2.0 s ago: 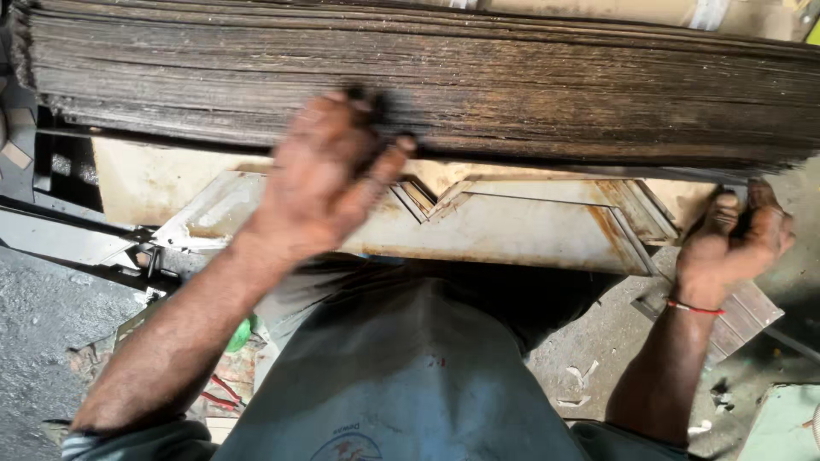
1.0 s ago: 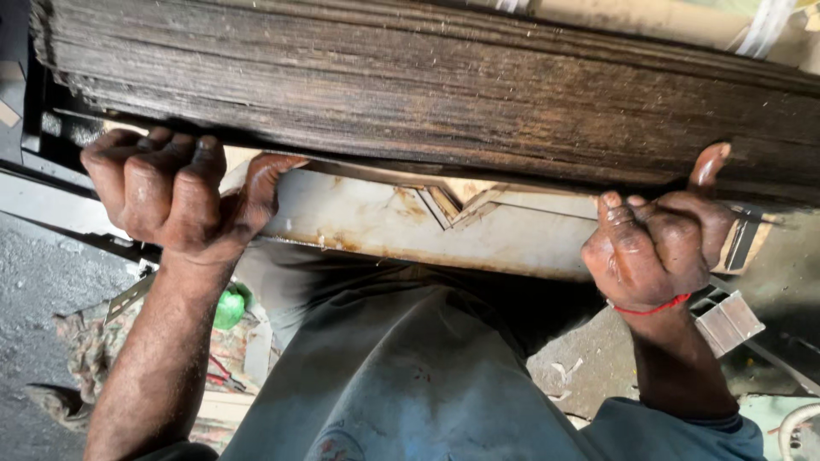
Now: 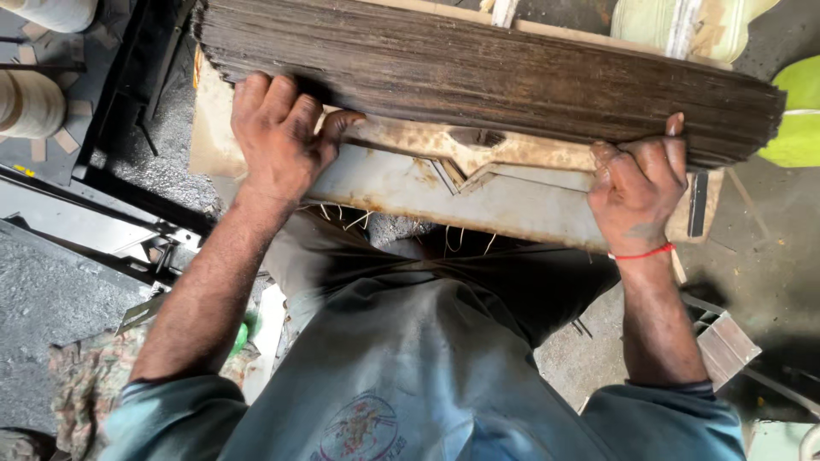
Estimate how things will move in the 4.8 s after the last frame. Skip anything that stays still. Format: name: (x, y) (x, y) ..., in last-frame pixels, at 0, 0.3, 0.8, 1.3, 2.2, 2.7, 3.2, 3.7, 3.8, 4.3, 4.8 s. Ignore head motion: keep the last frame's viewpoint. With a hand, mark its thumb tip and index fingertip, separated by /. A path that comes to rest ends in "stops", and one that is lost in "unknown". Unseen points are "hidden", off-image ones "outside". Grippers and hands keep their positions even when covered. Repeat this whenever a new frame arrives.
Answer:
bunch of notched metal sheets: (455, 210) (455, 210) (450, 209) (446, 224) (444, 277) (442, 267) (440, 234) (454, 196) stops
thin metal lamination strip: hidden hidden hidden hidden hidden hidden hidden (439, 175) (458, 174) (475, 156) (503, 150)
left hand: (362, 109)/(319, 105) (334, 119)/(308, 98) (386, 108)/(365, 99) (384, 231)/(403, 163) (409, 277)/(405, 283) (401, 252)/(420, 253) (394, 232)/(426, 173) (355, 222)/(413, 155) (384, 202)/(433, 160) (529, 197)/(568, 166) (594, 169)/(630, 146)
right hand: (607, 158)/(599, 158) (558, 167)/(559, 166) (482, 235)/(466, 177) (477, 239)/(473, 201) (481, 268)/(481, 291) (473, 285)/(484, 255) (468, 250)/(474, 185) (648, 247)/(656, 229) (659, 245)/(662, 235) (674, 193)/(718, 192) (665, 193)/(694, 192)

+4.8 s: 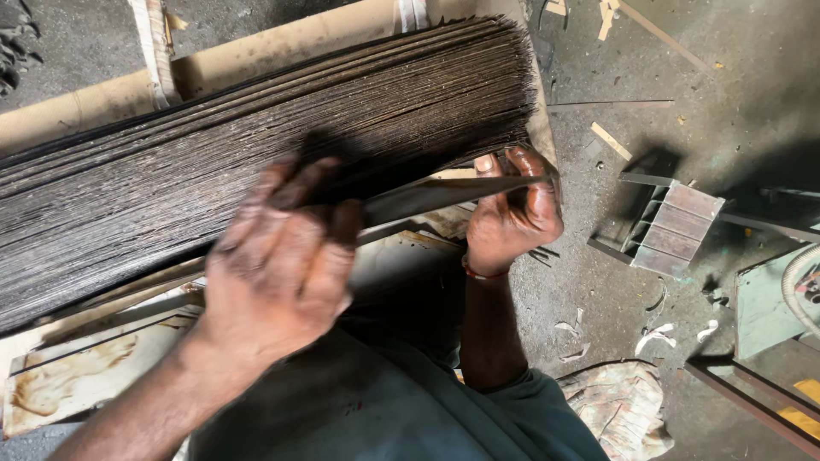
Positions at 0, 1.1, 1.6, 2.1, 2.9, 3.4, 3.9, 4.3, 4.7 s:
thin metal lamination strip: (218, 262) (295, 223) (251, 225) (244, 221) (245, 236) (230, 225) (237, 224) hidden hidden
left hand: (328, 237)/(346, 198) (433, 203)/(445, 158) (221, 252)/(207, 235) (156, 282)/(130, 260) (144, 285)/(121, 288) (154, 293)/(134, 283) (142, 303)/(126, 280) (141, 295)/(126, 265) (144, 296)/(134, 269)
right hand: (488, 157)/(514, 147) (489, 157)/(513, 143) (511, 171)/(504, 154) (516, 155)/(517, 142) (513, 166)/(508, 149) (441, 164)/(467, 167) (406, 159)/(417, 154) (384, 167)/(405, 178) (374, 175)/(395, 177)

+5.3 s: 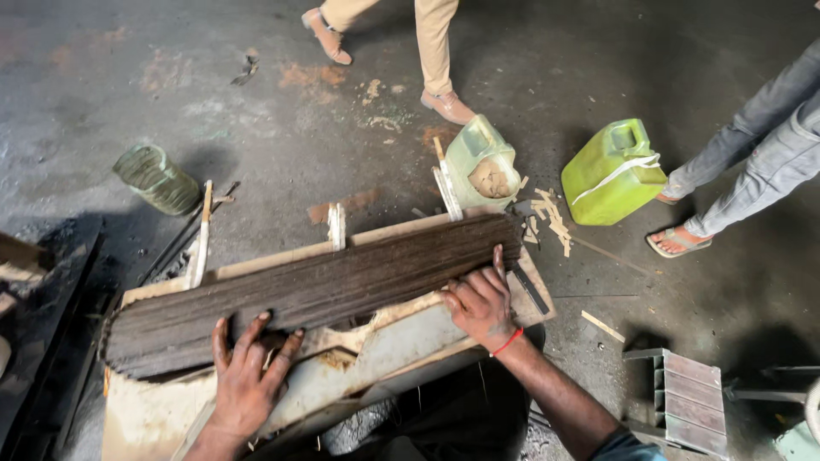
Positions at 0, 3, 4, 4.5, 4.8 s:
bunch of notched metal sheets: (352, 375) (352, 375) (383, 396) (388, 378) (396, 394)
left hand: (282, 361)/(300, 329) (287, 417)/(284, 410) (288, 449)/(294, 376) (275, 432)/(279, 360) (274, 437)/(279, 367)
right hand: (441, 287)/(448, 284) (339, 429)/(324, 408) (387, 404)/(354, 378) (408, 377)/(373, 334) (398, 377)/(372, 355)

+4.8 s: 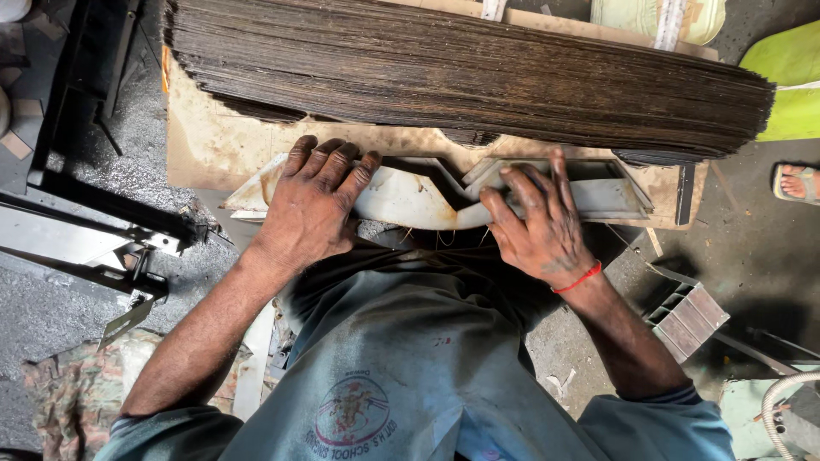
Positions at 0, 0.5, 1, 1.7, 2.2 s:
bunch of notched metal sheets: (455, 219) (453, 253) (440, 217) stops
thin metal lamination strip: hidden hidden (410, 178) (368, 117) (348, 106)
left hand: (348, 221)/(374, 153) (334, 251)/(358, 185) (231, 191)/(236, 175) (257, 152)/(162, 94) (269, 150)/(182, 96)
right hand: (493, 219)/(483, 187) (492, 251)/(471, 212) (545, 192)/(519, 171) (308, 116)/(305, 101) (261, 92)/(247, 80)

